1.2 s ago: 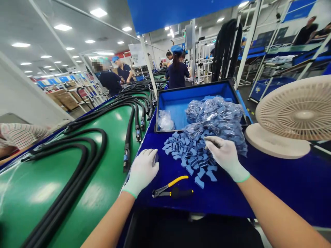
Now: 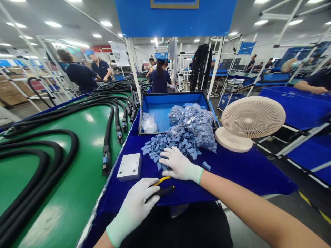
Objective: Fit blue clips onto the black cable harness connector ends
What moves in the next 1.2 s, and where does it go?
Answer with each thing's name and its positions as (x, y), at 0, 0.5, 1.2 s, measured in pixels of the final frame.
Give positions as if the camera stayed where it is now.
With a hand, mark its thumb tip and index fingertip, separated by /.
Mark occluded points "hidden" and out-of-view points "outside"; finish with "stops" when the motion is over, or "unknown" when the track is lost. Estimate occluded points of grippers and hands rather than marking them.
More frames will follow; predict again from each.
right hand: (165, 174)/(162, 161) (186, 166)/(183, 152) (177, 146)/(180, 136)

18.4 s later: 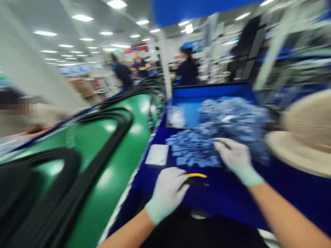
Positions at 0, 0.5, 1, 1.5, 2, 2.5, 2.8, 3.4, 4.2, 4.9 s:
yellow and black handled cutters: (193, 180) (193, 180) (193, 180) (193, 180) (184, 183) (162, 190) (162, 191) (170, 188) (190, 189) (190, 189)
black corrugated cable harness: (116, 141) (99, 157) (74, 147) (120, 151) (120, 145) (119, 143) (120, 139) (123, 139) (127, 135) (127, 144)
left hand: (185, 187)/(187, 181) outside (23, 247)/(29, 231) (136, 240)/(146, 242) (150, 211)/(152, 206) (143, 188)/(146, 180) (147, 190)/(151, 182) (153, 176)/(158, 166) (160, 176)/(165, 166) (172, 202)/(179, 182)

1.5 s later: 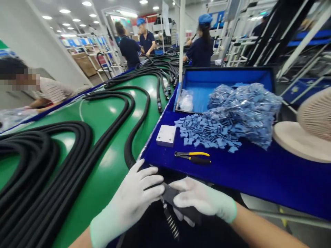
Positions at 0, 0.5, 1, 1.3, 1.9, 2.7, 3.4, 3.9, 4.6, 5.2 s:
yellow and black handled cutters: (193, 157) (190, 158) (175, 158) (175, 158) (181, 159) (200, 163) stops
black corrugated cable harness: (142, 118) (139, 116) (138, 114) (139, 110) (142, 111) (148, 107) (151, 114) (151, 115) (137, 132) (131, 65)
left hand: (154, 190)/(163, 191) (165, 171)/(167, 169) (161, 153)/(162, 149) (164, 155)/(167, 150) (170, 144)/(173, 138) (176, 145)/(179, 138) (185, 166)/(192, 151) (186, 170)/(188, 141) (164, 151)/(171, 151) (164, 108)/(161, 106)
right hand: (176, 204)/(173, 209) (198, 162)/(198, 162) (185, 173)/(166, 163) (185, 176)/(168, 161) (185, 170)/(179, 160) (191, 174)/(187, 153) (191, 176)/(190, 159) (193, 180)/(193, 163) (198, 184)/(199, 172) (237, 148)/(240, 145)

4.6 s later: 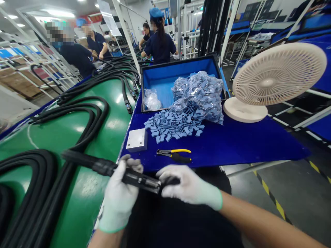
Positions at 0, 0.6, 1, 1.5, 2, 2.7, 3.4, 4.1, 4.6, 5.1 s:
yellow and black handled cutters: (174, 154) (174, 154) (174, 154) (174, 154) (174, 154) (174, 154) (174, 154) (159, 157) (146, 160) (106, 173)
black corrugated cable harness: (78, 156) (50, 81) (58, 90) (68, 85) (45, 89) (67, 165) stops
black corrugated cable harness: (89, 138) (89, 138) (89, 138) (89, 138) (89, 138) (78, 163) outside (85, 142) (81, 140) (81, 136)
small blue plastic clip: hidden (200, 133) (145, 140) (112, 135) (94, 142) outside stops
left hand: (126, 161)/(134, 158) (117, 118)/(116, 115) (121, 122)/(119, 120) (123, 122)/(123, 119) (107, 126)/(110, 121) outside unknown
right hand: (166, 179)/(167, 167) (199, 132)/(201, 129) (153, 140)/(154, 140) (123, 142)/(131, 140) (126, 142)/(132, 141) (135, 144)/(133, 142) (97, 229)/(88, 213) (167, 171)/(169, 166) (165, 166)/(160, 165) (147, 179)/(138, 183)

